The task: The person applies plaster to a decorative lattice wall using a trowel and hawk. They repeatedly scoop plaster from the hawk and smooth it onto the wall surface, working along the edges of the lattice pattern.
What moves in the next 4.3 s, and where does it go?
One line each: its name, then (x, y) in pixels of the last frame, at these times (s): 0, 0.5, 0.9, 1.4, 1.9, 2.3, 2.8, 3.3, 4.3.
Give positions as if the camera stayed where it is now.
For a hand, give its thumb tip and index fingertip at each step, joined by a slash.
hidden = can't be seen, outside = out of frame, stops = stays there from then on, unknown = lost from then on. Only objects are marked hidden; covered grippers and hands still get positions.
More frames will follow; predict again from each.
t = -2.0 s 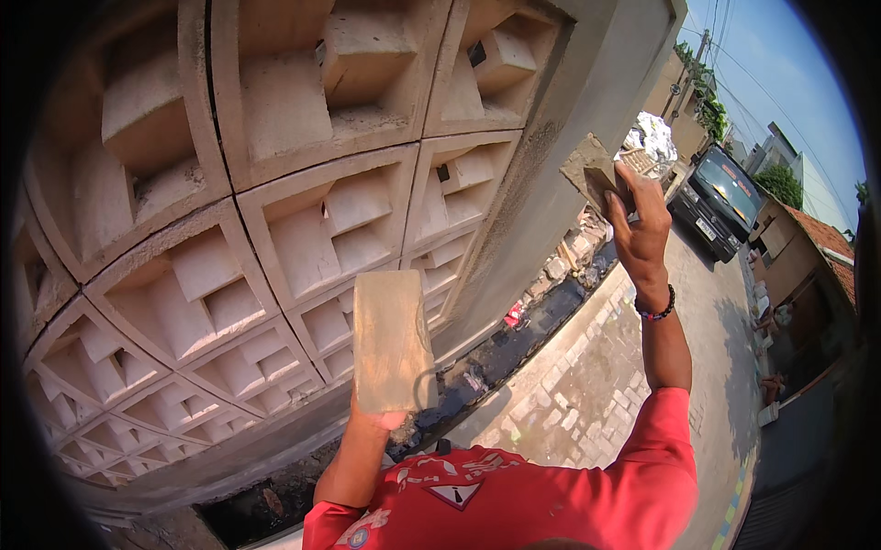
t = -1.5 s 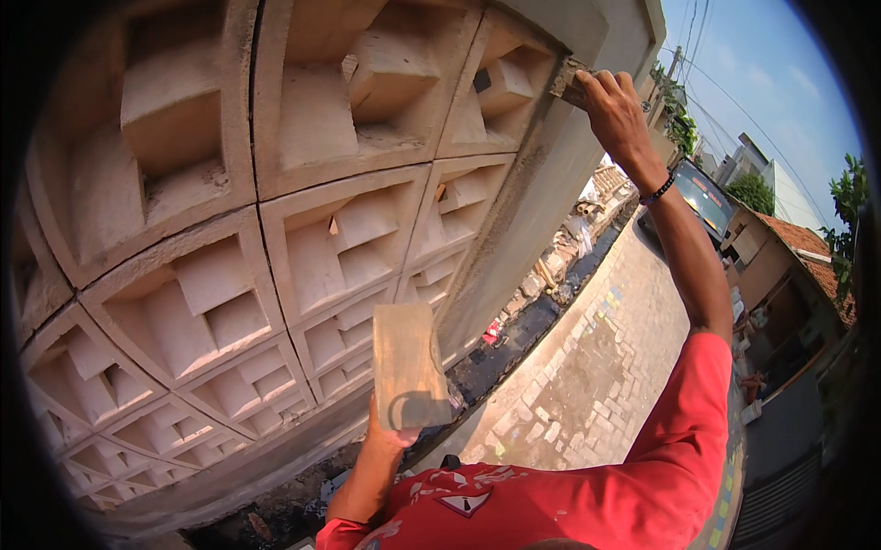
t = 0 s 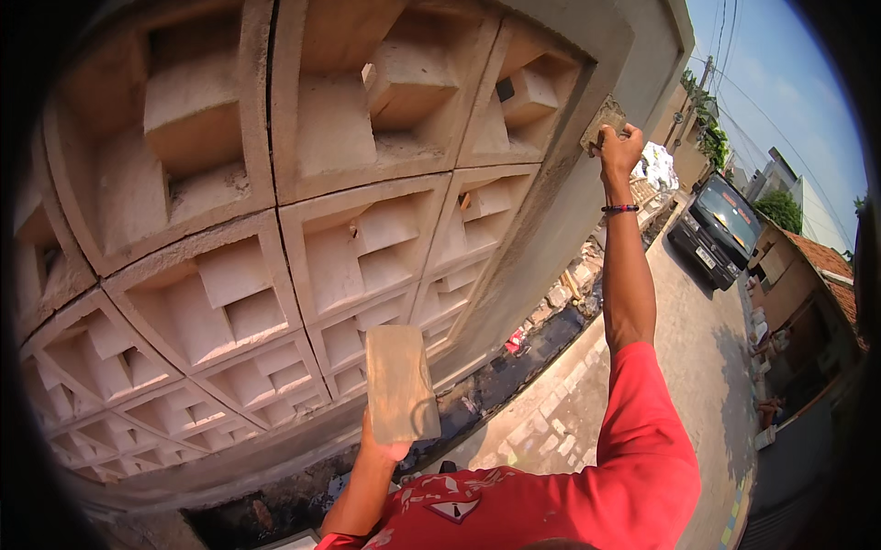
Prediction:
small plastering trowel: (603, 125) (601, 152) (615, 105) (570, 203) (567, 133) (576, 172) (595, 142) (599, 91) (512, 451)
large rectangular plaster hawk: (401, 384) (400, 385) (393, 386) (385, 394) (402, 392) (380, 397) (368, 400) (369, 401) (364, 456)
left hand: (380, 390)/(394, 374) (381, 390)/(395, 376) (376, 392)/(388, 377) (368, 395)/(381, 383) (387, 395)/(399, 381) (366, 400)/(378, 387) (353, 404)/(364, 391) (355, 401)/(368, 389) (351, 463)/(363, 450)
right hand: (608, 122)/(623, 123) (602, 148)/(615, 147) (618, 107)/(630, 98) (578, 212)/(586, 193) (577, 148)/(571, 135) (573, 182)/(587, 167) (592, 140)/(604, 138) (629, 77)/(626, 79) (516, 443)/(519, 446)

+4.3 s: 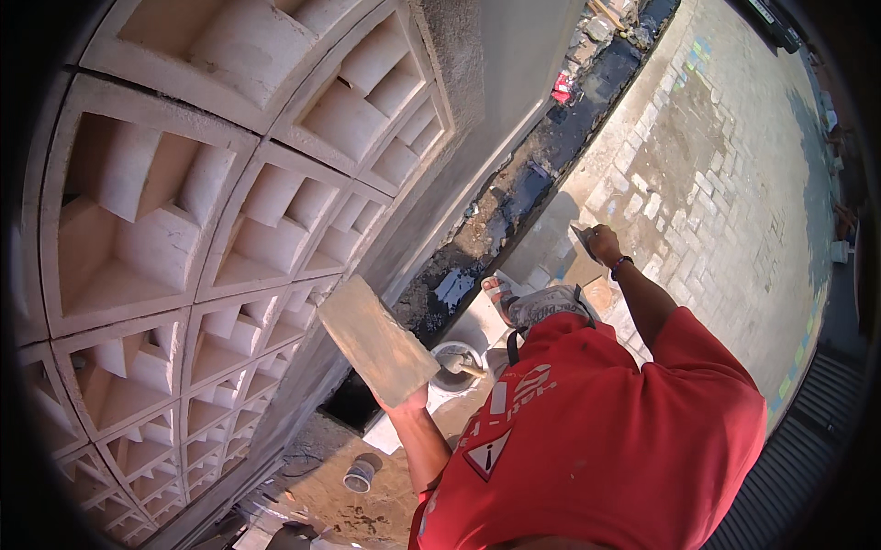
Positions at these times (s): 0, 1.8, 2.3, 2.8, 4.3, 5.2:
small plastering trowel: (584, 243) (652, 153) (601, 122) (636, 77) hidden hidden
large rectangular plaster hawk: (377, 341) (622, 168) (587, 180) (585, 147) (501, 215) (480, 209)
left hand: (365, 356)/(373, 333) (619, 180)/(621, 164) (587, 193)/(584, 176) (583, 167)/(569, 144) (497, 231)/(485, 218) (471, 225)/(468, 211)
right hand: (587, 233)/(591, 235) (652, 151)/(646, 147) (611, 119)/(594, 113) (645, 66)/(620, 53) unknown

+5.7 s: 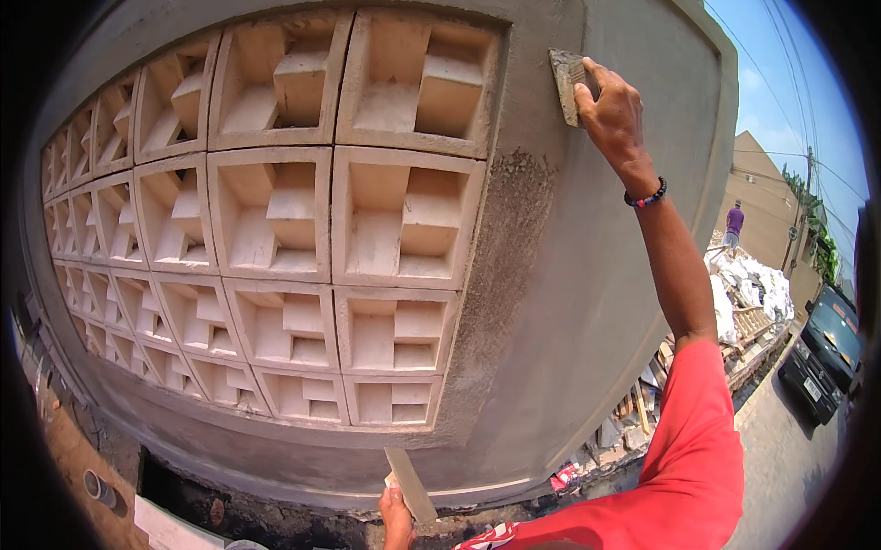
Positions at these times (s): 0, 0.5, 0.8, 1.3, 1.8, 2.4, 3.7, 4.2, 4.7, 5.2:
small plastering trowel: (570, 87) (561, 40) (564, 177) (559, 199) (556, 229) (552, 267) (556, 197) (564, 200) (550, 227) (551, 228)
large rectangular plaster hawk: (410, 485) (415, 483) (414, 489) (427, 479) (430, 478) (415, 479) (413, 484) (421, 487) (427, 490) (432, 485)
left hand: (390, 487)/(402, 481) (396, 482)/(408, 477) (394, 483)/(406, 479) (411, 476)/(423, 475) (413, 474)/(425, 473) (398, 473)/(410, 471) (393, 479)/(405, 476) (404, 482)/(417, 479) (409, 487)/(420, 485) (414, 482)/(424, 478)
right hand: (588, 80)/(591, 57) (574, 39)/(579, 16) (578, 174)/(581, 141) (564, 208)/(576, 173) (601, 12)/(605, 19) (568, 266)/(565, 239) (572, 206)/(575, 167) (577, 212)/(584, 174) (562, 240)/(568, 203) (565, 234)/(571, 199)

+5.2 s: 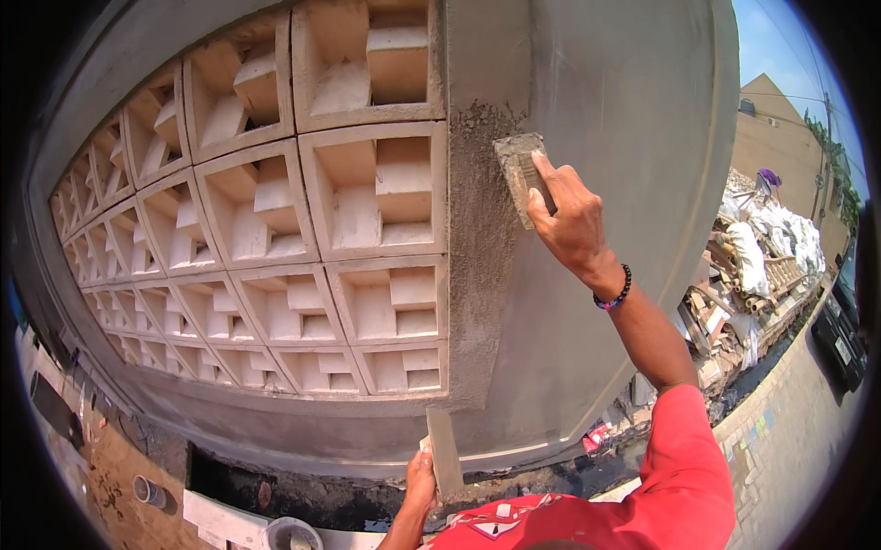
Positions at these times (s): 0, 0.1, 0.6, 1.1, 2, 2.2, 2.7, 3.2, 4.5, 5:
small plastering trowel: (524, 179) (544, 97) (523, 125) (512, 117) (489, 103) (509, 240) (612, 88) outside (507, 58) (536, 32)
right hand: (541, 183)/(541, 145) (561, 108)/(563, 68) (532, 139)/(535, 98) outside (483, 135)/(492, 90) (521, 267)/(520, 223) (638, 102)/(621, 76) outside (521, 79)/(527, 46) (552, 20)/(552, 0)

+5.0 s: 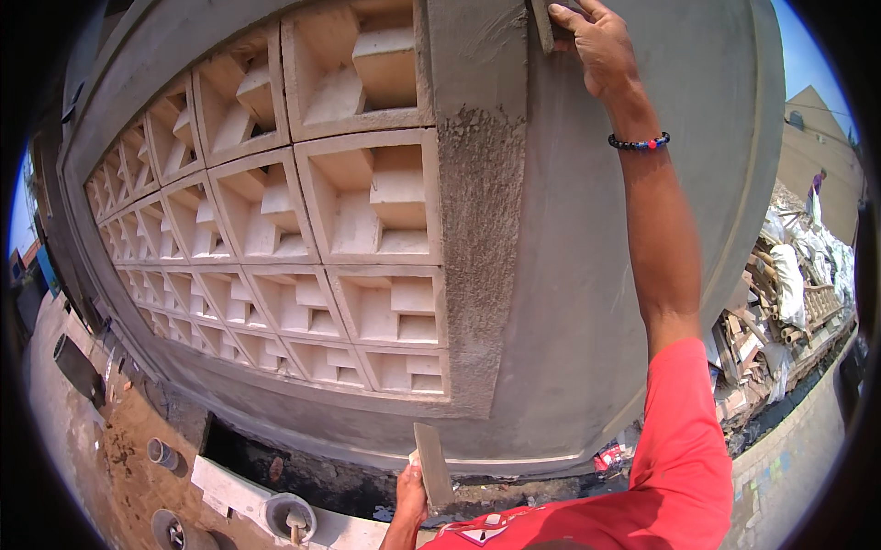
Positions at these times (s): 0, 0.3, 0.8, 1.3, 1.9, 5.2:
small plastering trowel: (546, 22) (554, 136) (551, 3) (555, 2) outside hidden
large rectangular plaster hawk: (432, 466) (447, 457) (450, 458) (450, 452) (447, 448) hidden
left hand: (414, 461)/(428, 457) (429, 454)/(441, 452) (431, 454)/(444, 452) (433, 449)/(446, 446) (428, 447)/(441, 446) unknown
right hand: (560, 6)/outside (570, 138)/(577, 107) outside outside outside outside

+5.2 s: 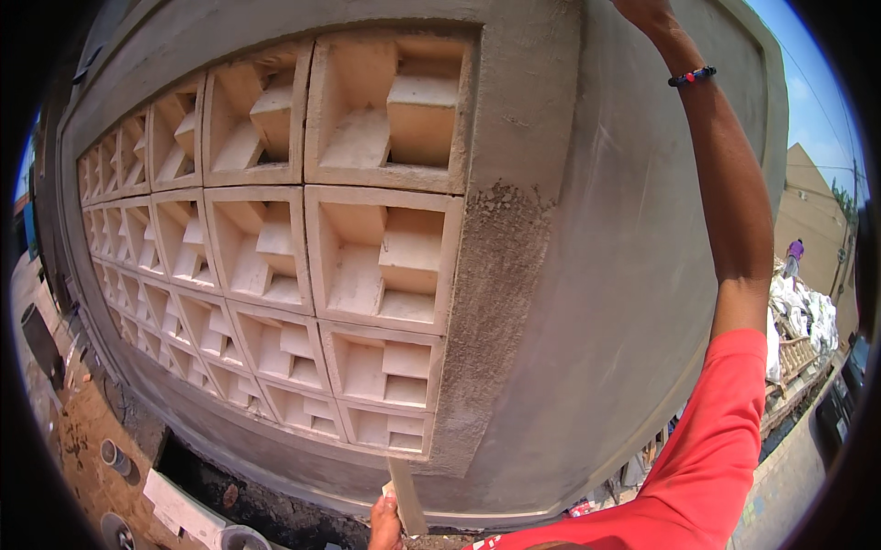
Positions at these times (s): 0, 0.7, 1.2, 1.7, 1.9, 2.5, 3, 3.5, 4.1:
small plastering trowel: hidden (596, 21) (591, 160) (549, 49) (579, 50) (615, 85) (569, 113) (613, 199) (512, 177)
large rectangular plaster hawk: hidden hidden (412, 499) (404, 504) (404, 503) (403, 507) (404, 511) stops
right hand: outside (613, 9)/outside (610, 150)/(617, 125) (580, 55)/(571, 24) (599, 47)/(588, 19) (622, 85)/(618, 58) (592, 106)/(593, 83) (630, 207)/(632, 177) (555, 150)/(542, 126)

